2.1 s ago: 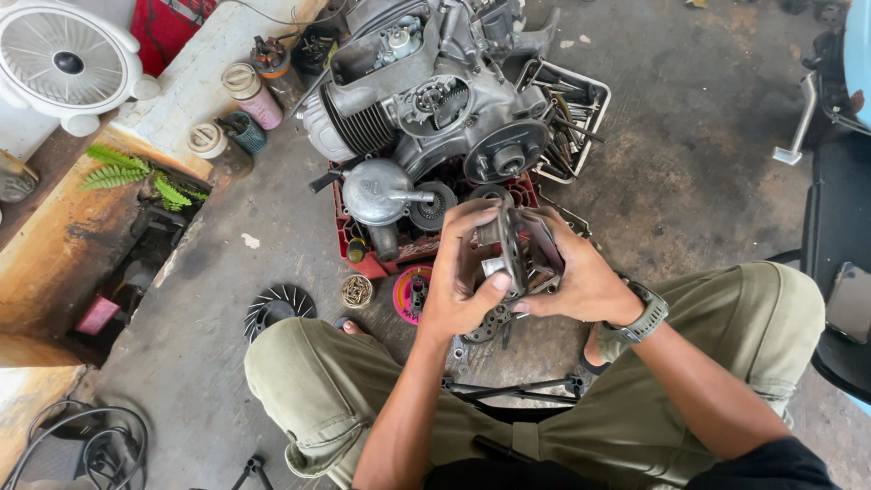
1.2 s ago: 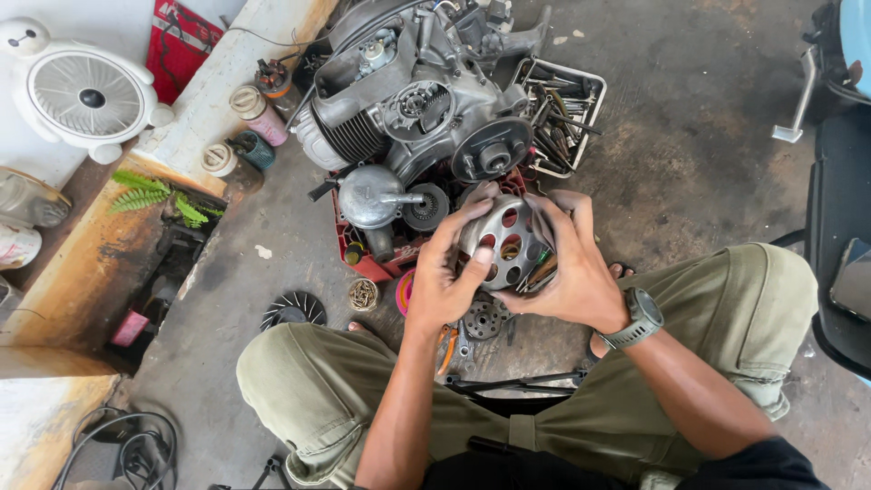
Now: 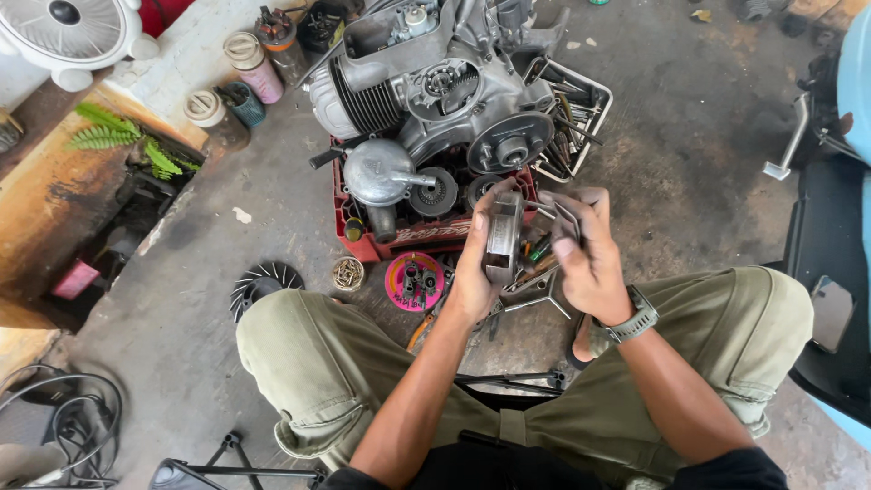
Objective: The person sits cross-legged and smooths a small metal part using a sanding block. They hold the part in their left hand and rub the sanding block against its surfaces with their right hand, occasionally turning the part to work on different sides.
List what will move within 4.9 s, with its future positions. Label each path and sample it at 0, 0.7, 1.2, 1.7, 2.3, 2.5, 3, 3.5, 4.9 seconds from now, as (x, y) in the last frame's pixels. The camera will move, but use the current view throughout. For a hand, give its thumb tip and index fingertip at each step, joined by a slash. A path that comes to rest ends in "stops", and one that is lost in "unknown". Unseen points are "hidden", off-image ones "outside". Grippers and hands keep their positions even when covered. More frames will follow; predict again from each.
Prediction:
round perforated metal clutch housing: (504, 240) (507, 238) (513, 239) (524, 236) (512, 249) stops
maroon sanding strip: (568, 225) (557, 239) (562, 221) (561, 218) (557, 219) (555, 222) (571, 207) (566, 214) (557, 227)
left hand: (482, 215)/(508, 179) (500, 235)/(518, 192) (512, 262)/(510, 197) (526, 268)/(522, 194) (532, 291)/(527, 196) (529, 290)/(529, 197) (522, 284)/(523, 192) (522, 280)/(525, 197) (523, 281)/(530, 203)
right hand: (559, 241)/(546, 193) (575, 220)/(564, 209) (588, 221)/(577, 207) (559, 251)/(557, 234) (538, 265)/(519, 257) (540, 263)/(521, 255) (558, 248)/(543, 230) (545, 252)/(530, 244) (559, 262)/(525, 252)

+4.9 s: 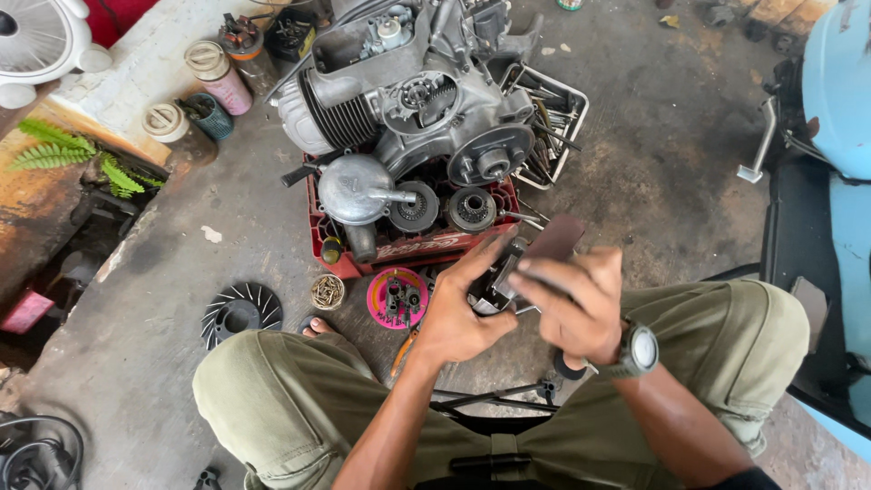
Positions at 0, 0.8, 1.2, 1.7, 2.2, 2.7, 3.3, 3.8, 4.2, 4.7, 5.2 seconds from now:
right hand: (549, 291)/(514, 282) (544, 299)/(510, 285) (537, 313)/(511, 293) (526, 325)/(504, 308) (525, 311)/(502, 298) (520, 296)/(505, 292) (552, 353)/(526, 291) (537, 294)/(525, 292) (540, 339)/(524, 299) (533, 349)/(529, 302) (532, 354)/(524, 295)

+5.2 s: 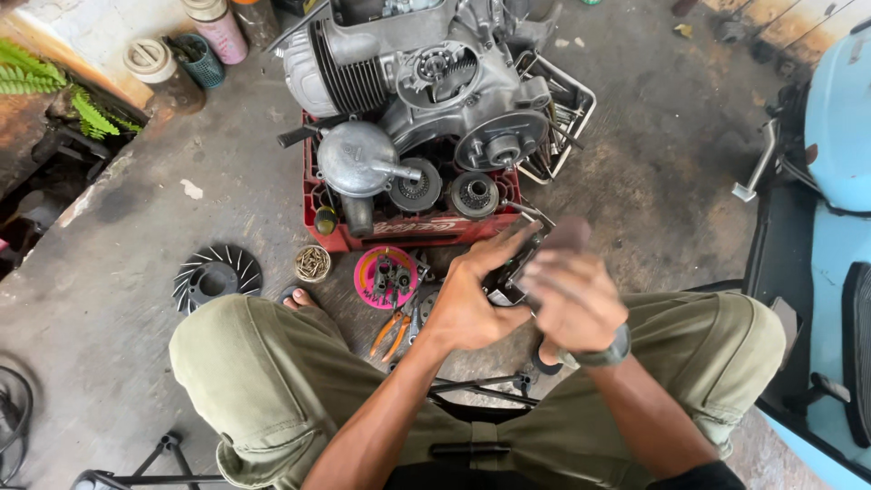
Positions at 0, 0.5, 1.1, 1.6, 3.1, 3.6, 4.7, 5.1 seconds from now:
round perforated metal clutch housing: (512, 271) (510, 270) (515, 275) (513, 263) (496, 243) (503, 245) (491, 274) (492, 276)
maroon sanding strip: (561, 248) (564, 248) (569, 250) (599, 231) (536, 245) (541, 252) (524, 269) (525, 269)
left hand: (534, 308)/(539, 225) (527, 305)/(533, 228) (532, 309)/(541, 226) (519, 301)/(531, 210) (512, 234)/(505, 190) (529, 250)/(519, 197) (501, 241)/(501, 227) (503, 242)/(503, 228)
right hand: (537, 350)/(533, 289) (533, 343)/(531, 291) (546, 288)/(538, 271) (618, 237)/(600, 224) (489, 290)/(513, 195) (502, 285)/(517, 201) (489, 307)/(505, 228) (490, 308)/(507, 229)

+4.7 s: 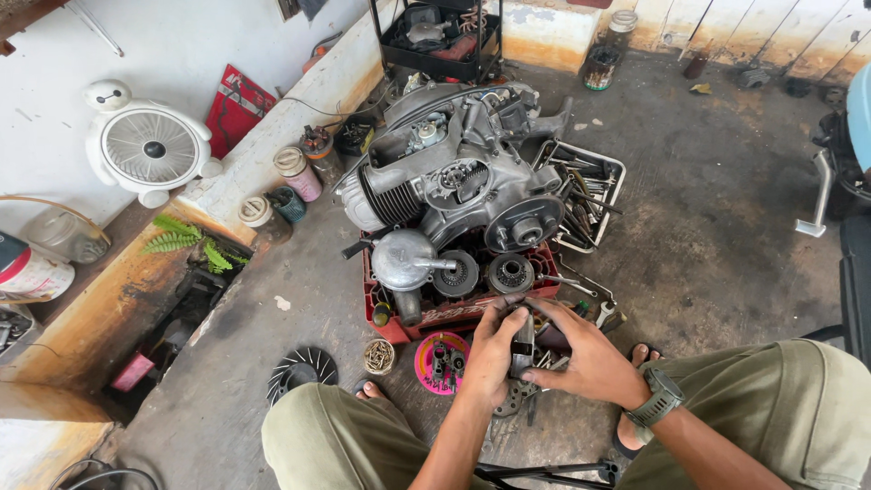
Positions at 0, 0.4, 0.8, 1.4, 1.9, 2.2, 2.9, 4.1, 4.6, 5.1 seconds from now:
round perforated metal clutch housing: (521, 343) (522, 344) (522, 345) (537, 331) (547, 307) (530, 304) (530, 308) (521, 312) (531, 319) (529, 321)
maroon sanding strip: (551, 335) (552, 335) (551, 335) (570, 326) (581, 314) (569, 308) (573, 302) (570, 302) (581, 290) (585, 295)
left hand: (523, 311)/(524, 299) (525, 312)/(527, 300) (525, 313)/(526, 299) (550, 339)/(540, 286) (553, 336)/(531, 272) (552, 326)/(522, 258) (546, 335)/(523, 266) (470, 320)/(526, 270) (485, 331)/(534, 274) (488, 333)/(533, 277)
right hand: (524, 375)/(528, 300) (525, 376)/(529, 300) (524, 375)/(529, 300) (539, 371)/(546, 288) (541, 347)/(560, 272) (538, 347)/(547, 270) (544, 344)/(547, 275) (541, 323)/(525, 327) (565, 328)/(541, 330) (578, 327)/(552, 330)

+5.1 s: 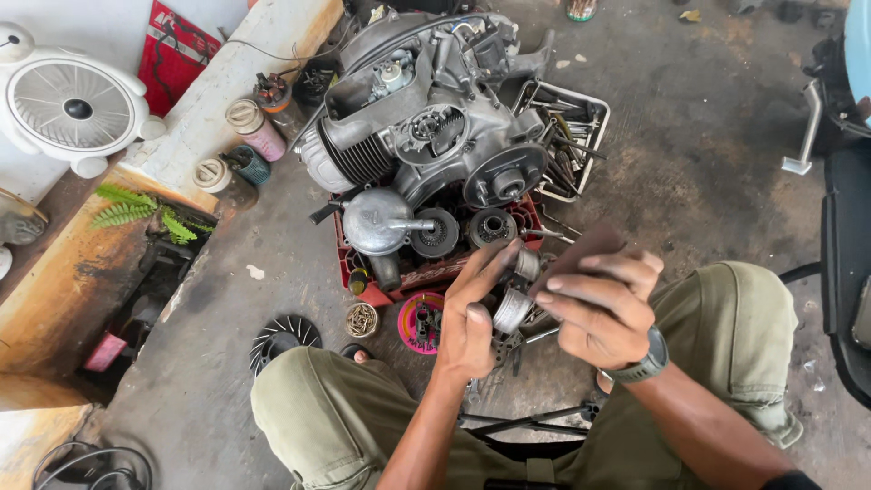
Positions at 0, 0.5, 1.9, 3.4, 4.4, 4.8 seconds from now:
round perforated metal clutch housing: (514, 294) (509, 290) (492, 274) (476, 296) (477, 287) (483, 287)
maroon sanding strip: (576, 261) (555, 269) (556, 264) (498, 324) (487, 333) (490, 336)
left hand: (468, 312)/(517, 243) (469, 307)/(511, 240) (449, 294)/(493, 221) (449, 259)/(468, 265) (446, 253)/(460, 251) (452, 254)/(468, 254)
right hand: (568, 298)/(539, 301) (546, 308)/(525, 315) (550, 298)/(539, 296) (481, 305)/(477, 292) (478, 304)/(508, 313) (474, 294)/(502, 300)

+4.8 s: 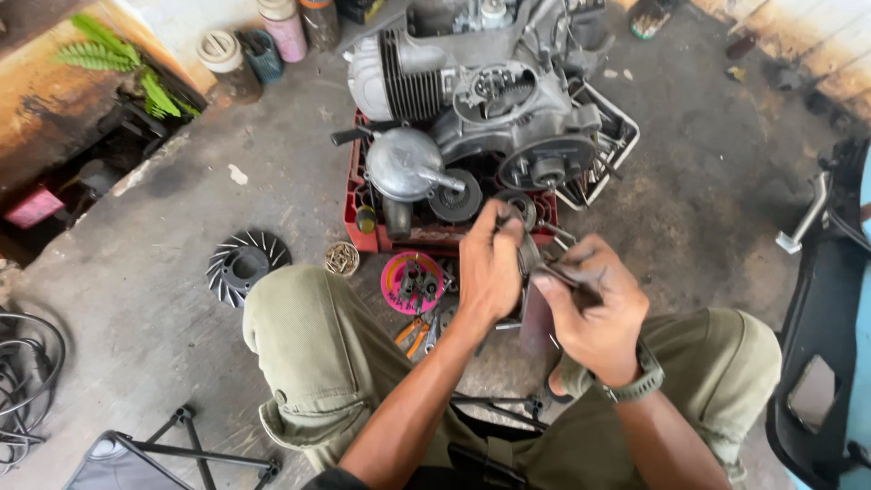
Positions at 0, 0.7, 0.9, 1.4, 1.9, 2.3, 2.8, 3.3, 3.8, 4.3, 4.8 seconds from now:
round perforated metal clutch housing: (527, 265) (515, 265) (509, 265) (496, 259) (501, 260) (493, 258) (496, 257) (497, 261) (499, 262) (499, 258) (497, 254)
maroon sanding strip: (539, 317) (575, 299) (530, 303) (517, 301) (519, 287) (510, 295) (510, 286) (513, 297) (516, 304) (515, 289) (506, 288)
left hand: (509, 223)/(519, 228) (497, 218)/(511, 227) (487, 214)/(503, 224) (470, 214)/(480, 227) (477, 216)/(484, 231) (465, 212)/(472, 227) (471, 213)/(478, 229) (474, 208)/(488, 220) stops
right hand: (536, 271)/(561, 286) (566, 286)/(562, 272) (521, 311)/(519, 296) (509, 308)/(509, 285) (511, 302)/(511, 278) (507, 315)/(505, 292) (503, 305)/(509, 281) (511, 307)/(507, 286) (513, 322)/(508, 299) (514, 308)/(508, 282) (505, 304)/(498, 278)

